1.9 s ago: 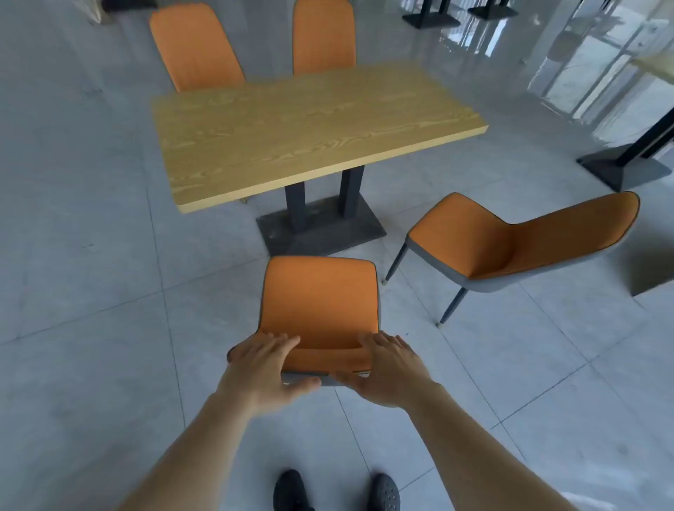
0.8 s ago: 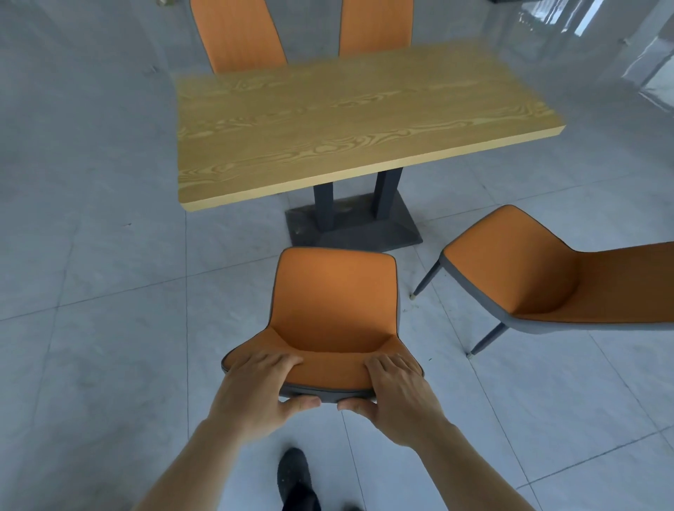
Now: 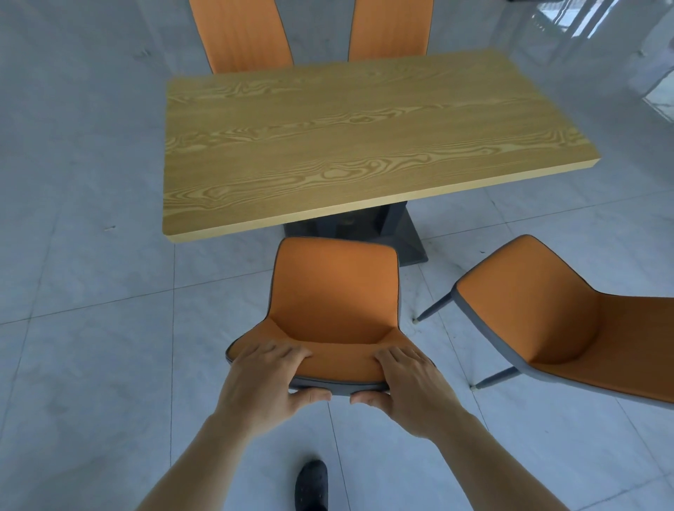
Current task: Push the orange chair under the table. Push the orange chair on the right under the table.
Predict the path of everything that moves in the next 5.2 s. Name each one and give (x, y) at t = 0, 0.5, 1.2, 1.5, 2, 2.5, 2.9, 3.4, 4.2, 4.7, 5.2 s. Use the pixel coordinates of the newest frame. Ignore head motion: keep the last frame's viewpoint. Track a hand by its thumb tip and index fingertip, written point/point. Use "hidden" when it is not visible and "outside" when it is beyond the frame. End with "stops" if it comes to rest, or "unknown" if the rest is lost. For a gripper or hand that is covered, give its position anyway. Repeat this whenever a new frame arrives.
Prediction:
orange chair with grey shell: (334, 316) (330, 329) (312, 307) (312, 299) (338, 302) stops
left hand: (332, 390)/(310, 356) (329, 418)/(300, 389) (305, 378)/(285, 350) (307, 364)/(284, 337) (323, 365)/(300, 312) (639, 386)/(578, 306) outside outside outside outside outside
right hand: (350, 395)/(374, 364) (344, 425)/(369, 386) (325, 382)/(352, 346) (325, 366)/(352, 332) (341, 368)/(372, 317) outside outside outside outside outside outside

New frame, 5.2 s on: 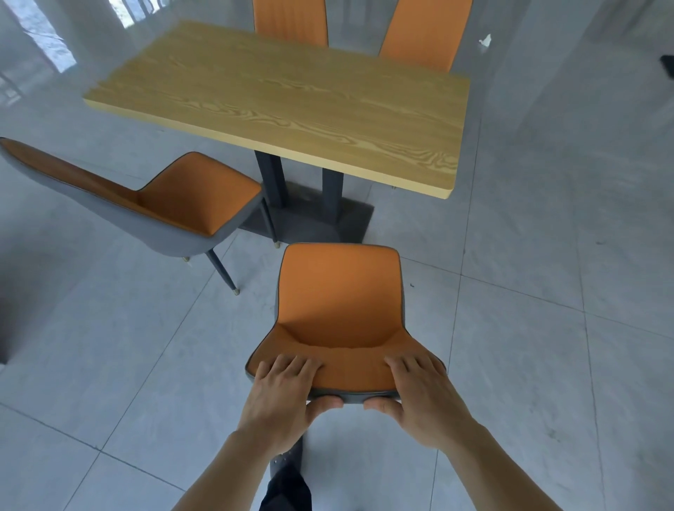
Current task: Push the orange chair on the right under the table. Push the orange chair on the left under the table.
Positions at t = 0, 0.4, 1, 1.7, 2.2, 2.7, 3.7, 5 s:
orange chair with grey shell: (341, 321) (330, 273) (327, 235) (345, 216) stops
left hand: (343, 396)/(322, 369) (320, 307)/(307, 292) (318, 252)/(308, 247) (343, 233)/(330, 215) (573, 158)/(540, 133) outside/(668, 60) outside outside
right hand: (365, 398)/(385, 363) (340, 314)/(363, 296) (336, 258)/(358, 250) (348, 253)/(375, 234) (598, 166)/(617, 154) outside outside outside

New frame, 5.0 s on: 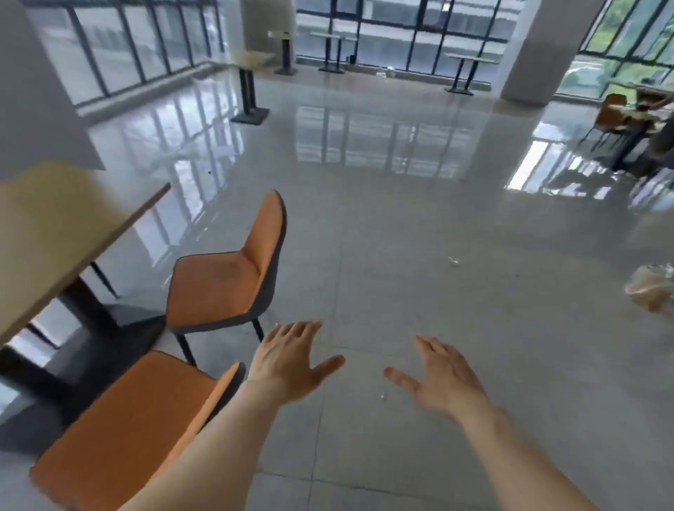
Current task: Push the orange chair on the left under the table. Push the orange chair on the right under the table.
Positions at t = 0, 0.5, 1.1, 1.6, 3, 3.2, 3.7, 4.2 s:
orange chair with dark shell: (132, 427) (132, 427) (159, 433) (142, 432) (62, 413) (74, 403) stops
left hand: (344, 354)/(321, 316) (152, 370)/(101, 366) (204, 436)/(162, 453) (173, 434)/(140, 455) (50, 399)/(10, 416) (72, 367)/(23, 379) (216, 221)/(181, 217) (290, 170)/(268, 164)
right hand: (384, 363)/(419, 329) (185, 349)/(196, 304) (217, 425)/(203, 392) (188, 422)/(181, 397) (73, 386)/(71, 357) (96, 355)/(97, 325) (233, 216)/(231, 201) (306, 168)/(308, 159)

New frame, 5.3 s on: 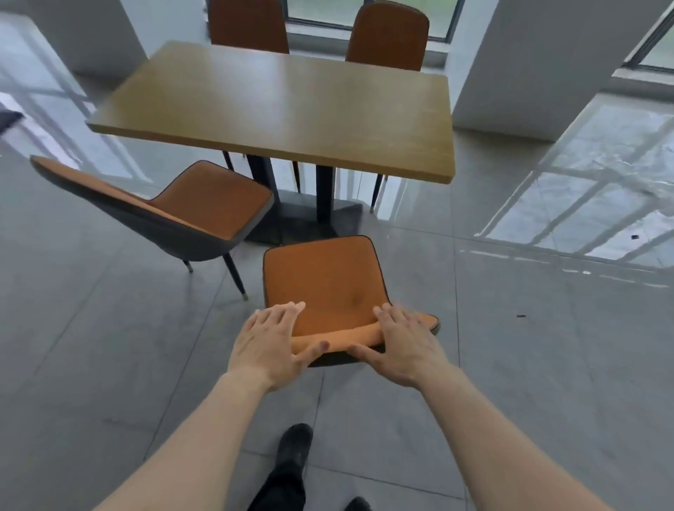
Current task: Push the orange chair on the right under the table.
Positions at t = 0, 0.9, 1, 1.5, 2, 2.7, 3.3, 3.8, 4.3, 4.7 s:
orange chair with stained seat: (329, 300) (327, 286) (327, 284) (336, 256) (338, 235) (333, 242) (330, 244) (330, 246) stops
left hand: (327, 338)/(303, 299) (318, 314)/(305, 297) (317, 311)/(304, 294) (325, 269)/(320, 253) (326, 232)/(322, 222) (305, 240)/(304, 222) (297, 231)/(299, 230) (299, 233)/(299, 231) (253, 204)/(255, 185) (97, 167)/(109, 150)
right hand: (348, 342)/(377, 301) (335, 313)/(366, 296) (332, 311)/(363, 294) (340, 268)/(371, 257) (339, 231)/(370, 227) (321, 238)/(349, 237) (312, 238)/(349, 244) (313, 238)/(350, 244) (290, 209)/(327, 213) (128, 177)/(182, 176)

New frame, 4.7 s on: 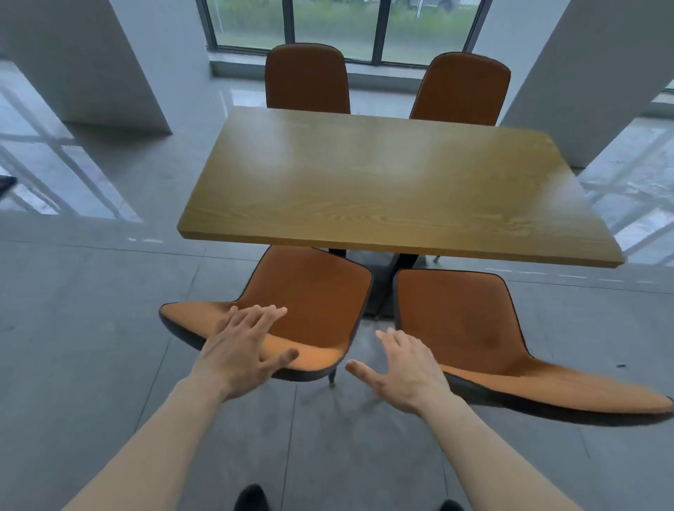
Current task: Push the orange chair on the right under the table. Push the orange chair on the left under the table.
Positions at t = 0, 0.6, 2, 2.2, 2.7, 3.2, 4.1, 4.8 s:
orange chair with dark shell: (290, 313) (282, 315) (293, 338) (294, 335) (288, 335) (296, 325) stops
left hand: (297, 346)/(286, 305) (201, 351)/(211, 314) (258, 409)/(241, 380) (255, 402)/(246, 368) (254, 409)/(244, 368) (53, 276)/(66, 248) (8, 23)/(7, 19) outside
right hand: (348, 359)/(379, 325) (222, 360)/(264, 337) (286, 411)/(310, 379) (284, 405)/(310, 375) (273, 409)/(305, 373) (78, 282)/(143, 251) (38, 29)/(79, 27) outside

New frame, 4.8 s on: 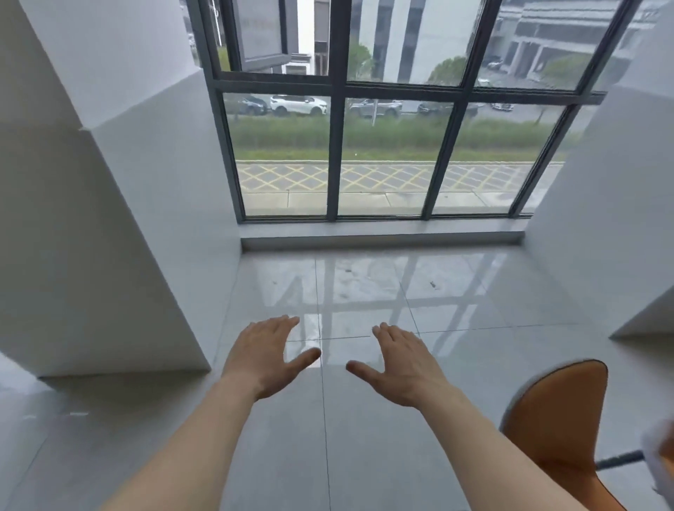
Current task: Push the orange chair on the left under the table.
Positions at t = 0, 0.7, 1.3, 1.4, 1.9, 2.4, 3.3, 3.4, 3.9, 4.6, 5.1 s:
orange chair with grey shell: (558, 432) (558, 432) (558, 432) (558, 432) (558, 432) (558, 432) (590, 438) (590, 436) (588, 414) stops
left hand: (316, 347)/(298, 314) (457, 208)/(449, 196) (591, 216)/(606, 215) (622, 233)/(641, 235) outside (658, 365)/outside (565, 360)/(579, 386) (565, 359)/(580, 384) (580, 335)/(591, 368) (582, 337)/(596, 364) (580, 338)/(592, 362)
right hand: (350, 360)/(376, 322) (476, 220)/(500, 217) (603, 238)/(649, 260) (629, 258)/outside (652, 372)/outside (615, 370)/(613, 425) (554, 362)/(543, 406) (553, 360)/(541, 403) (563, 341)/(544, 376) stops

